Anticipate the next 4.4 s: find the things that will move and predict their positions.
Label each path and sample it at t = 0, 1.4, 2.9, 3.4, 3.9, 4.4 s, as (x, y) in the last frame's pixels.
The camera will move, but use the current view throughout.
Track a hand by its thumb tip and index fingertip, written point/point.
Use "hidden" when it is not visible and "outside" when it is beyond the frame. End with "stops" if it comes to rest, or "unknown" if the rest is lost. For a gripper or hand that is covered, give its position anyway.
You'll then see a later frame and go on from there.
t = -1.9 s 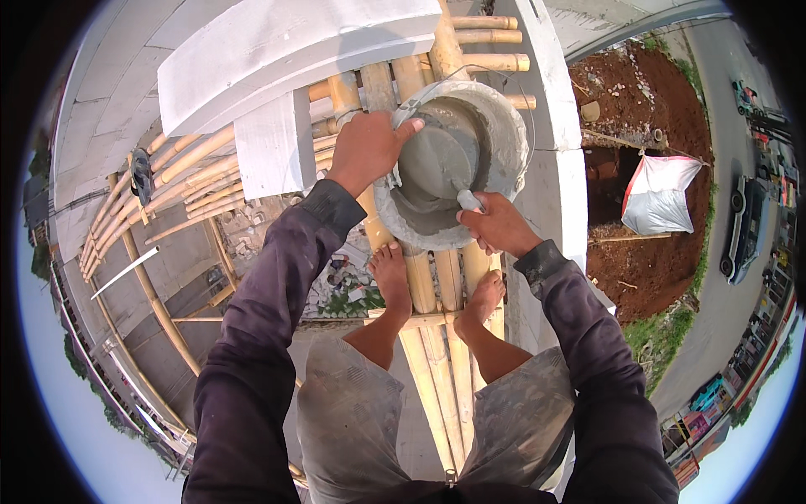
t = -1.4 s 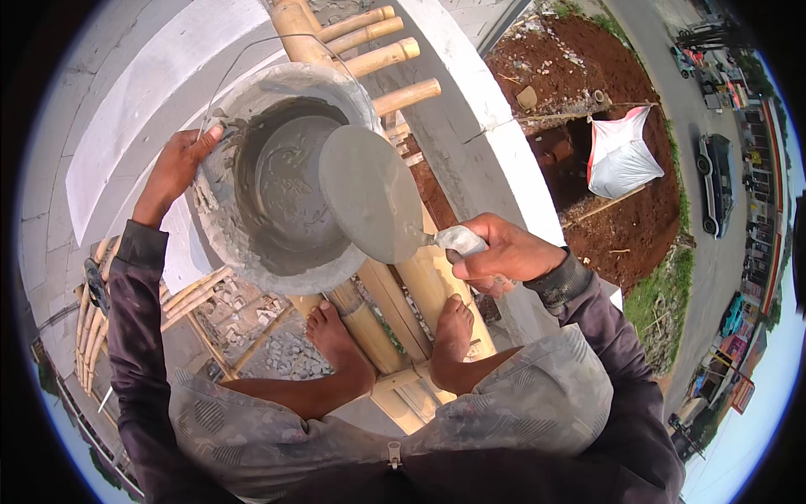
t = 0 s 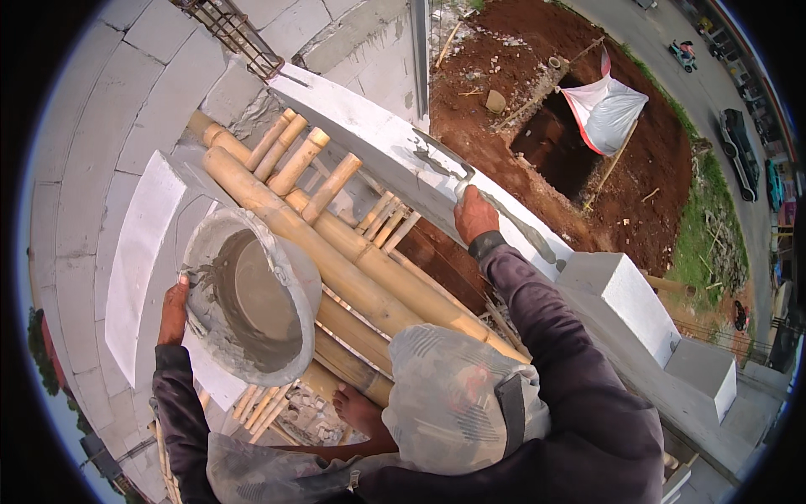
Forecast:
gray mortar bucket: (252, 296) (266, 298) (272, 289) (275, 293) stops
trowel with orange handle: (461, 183) (508, 207) (273, 282) (342, 216) (403, 118) (308, 284)
left hand: (181, 277)/(196, 283) (188, 287)/(203, 300) (192, 268)/(202, 297) (198, 265)/(201, 301) (199, 276)/(205, 309) (208, 252)/(211, 285)
right hand: (457, 209)/(467, 200) (507, 237)/(516, 229) (307, 312)/(315, 305) (380, 214)/(379, 230) (398, 157)/(412, 152) (331, 293)/(339, 275)

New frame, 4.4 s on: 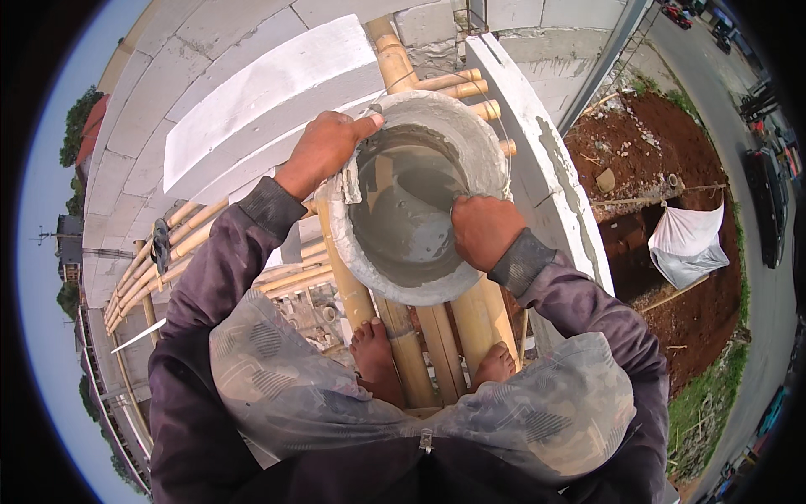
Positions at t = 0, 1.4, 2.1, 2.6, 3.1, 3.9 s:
gray mortar bucket: (416, 198) (345, 183) (419, 202) (381, 198) (348, 184) (341, 180)
trowel with orange handle: (443, 212) (550, 402) (439, 211) (473, 249) (579, 357) (595, 379)
left hand: (381, 120)/(349, 150) (309, 125)/(312, 139) (373, 136)/(337, 164) (332, 133)/(325, 156) (305, 129)/(308, 141) (303, 126)/(307, 138)
right hand: (459, 232)/(474, 223) (544, 411)/(543, 412) (464, 220)/(475, 218) (504, 288)/(511, 284) (580, 371)/(571, 376) (601, 397)/(588, 401)

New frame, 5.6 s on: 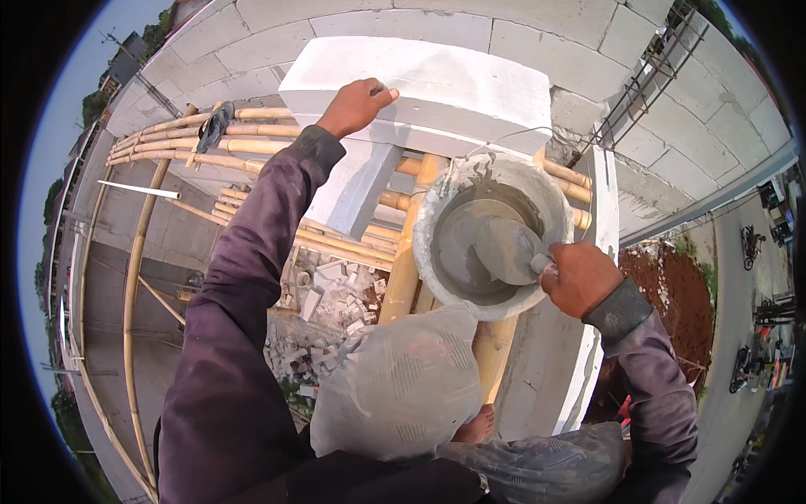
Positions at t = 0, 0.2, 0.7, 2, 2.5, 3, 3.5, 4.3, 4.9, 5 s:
trowel with orange handle: (529, 260) (511, 255) (518, 243) (518, 243) (518, 243) (518, 243) (518, 243) hidden hidden hidden
long white concrete block: (422, 82) (420, 84) (418, 87) (446, 75) (633, 142) (642, 314) (611, 336) (603, 342) stops
left hand: (408, 93)/(393, 90) (310, 107)/(289, 108) (298, 83)/(293, 95) (297, 69)/(336, 13) outside (635, 189)/(685, 214) (619, 222)/(660, 247) (615, 237)/(654, 262) (618, 243)/(654, 268) (618, 243)/(654, 267)
right hand: (552, 282)/(561, 275) (558, 218)/(568, 219) (547, 114)/(552, 124) (564, 132)/(559, 73) (696, 301)/(730, 252) (622, 437)/(665, 411) (584, 435)/(624, 415) (576, 439)/(615, 420) stops

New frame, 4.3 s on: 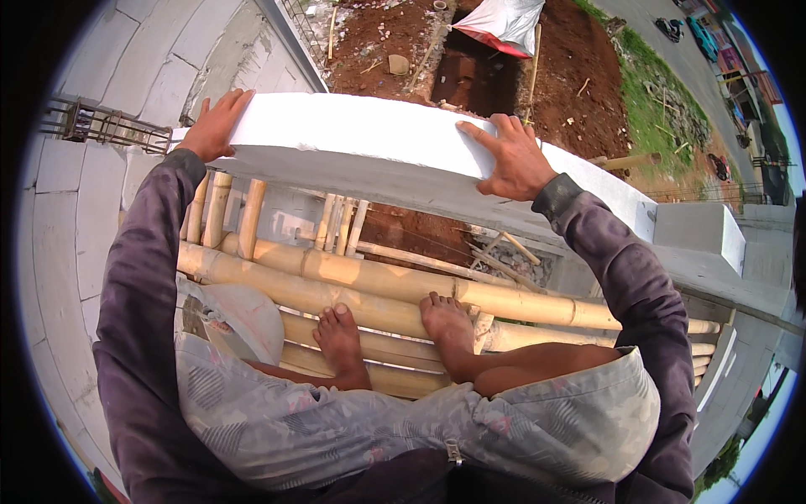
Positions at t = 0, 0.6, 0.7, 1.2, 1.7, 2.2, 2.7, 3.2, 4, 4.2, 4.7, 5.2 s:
long white concrete block: (365, 136) (354, 138) (354, 137) (375, 138) (385, 141) (383, 142) (363, 150) (378, 147) (382, 149) (384, 148) stops
hatchet with wooden handle: hidden hidden hidden hidden hidden (796, 273) (796, 273) (794, 274) (791, 276) (794, 279) (739, 270) (464, 231)
left hand: (227, 153)/(252, 91) (235, 145)/(261, 86) (235, 145)/(260, 87) (230, 150)/(253, 90) (227, 150)/(251, 90) (223, 152)/(240, 95) (227, 154)/(243, 94) (273, 162)/(298, 92) (287, 161)/(310, 93) (288, 160)/(311, 91) (296, 164)/(311, 93) (298, 161)/(313, 92)
right hand: (489, 184)/(468, 125) (494, 185)/(470, 125) (495, 185)/(471, 125) (519, 196)/(507, 120) (525, 203)/(515, 133) (513, 206)/(508, 133) unknown

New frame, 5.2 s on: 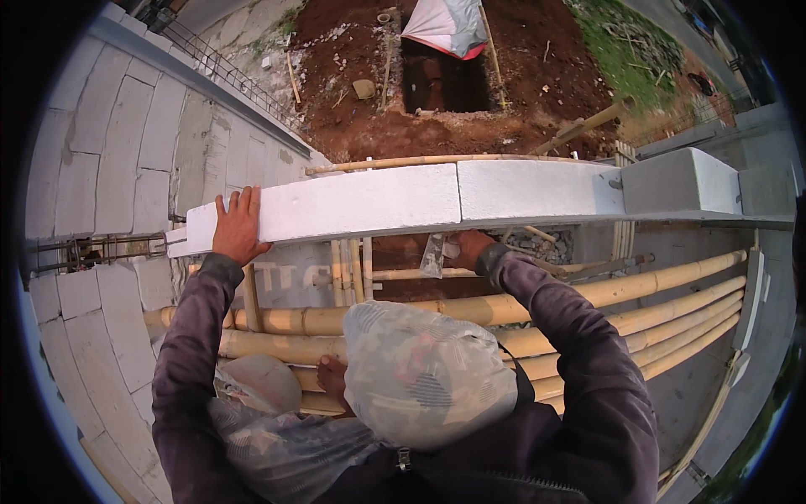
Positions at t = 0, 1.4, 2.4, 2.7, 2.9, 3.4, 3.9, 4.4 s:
long white concrete block: (334, 205) (331, 207) (331, 186) (302, 173) (298, 169) (296, 167) (317, 169) (302, 167)
hatchet with wooden handle: (441, 252) (469, 193) (189, 247) (243, 272) (250, 267) (248, 273) (159, 247) (200, 214)
left hand: (265, 245)/(254, 185) (268, 245)/(256, 186) (304, 179)/(296, 159) (320, 183)/(308, 164) (321, 197)/(307, 177) (305, 176)/(286, 154) (313, 180)/(292, 144) (303, 206)/(285, 150)
right hand: (454, 267)/(456, 251) (484, 213)/(488, 194) (204, 228)/(187, 234) (250, 257)/(253, 252) (259, 250)/(265, 244) (257, 255)/(262, 249) (156, 237)/(157, 233) (187, 205)/(188, 203)

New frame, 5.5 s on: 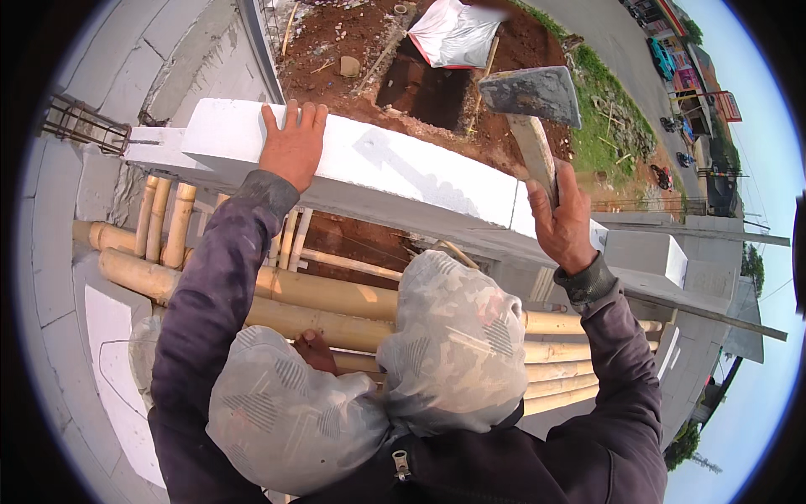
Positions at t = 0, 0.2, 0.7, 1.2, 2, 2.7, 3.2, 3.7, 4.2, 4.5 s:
trowel with orange handle: (207, 365) (207, 365) (207, 365) (207, 365) (207, 365) (207, 365) (207, 365) (207, 365) (207, 365) (239, 347)
long white concrete block: (353, 157) (362, 165) (367, 162) (374, 171) (345, 166) stops
hatchet with wooden handle: (534, 136) (509, 210) (500, 223) (534, 364) (530, 382) (564, 413) (564, 413) (564, 413) hidden hidden
left hand: (298, 161)/(318, 105) (288, 176)/(310, 109) (283, 181)/(305, 108) (256, 168)/(281, 98) (234, 397)/(205, 341) outside outside outside outside outside
right hand: (526, 186)/(538, 168) (522, 245)/(533, 233) (509, 263)/(520, 253) (514, 377)/(522, 380) (499, 378)/(498, 380) outside/(486, 476) outside/(488, 473) outside/(483, 475) (310, 449)/(309, 431) (239, 367)/(243, 359)

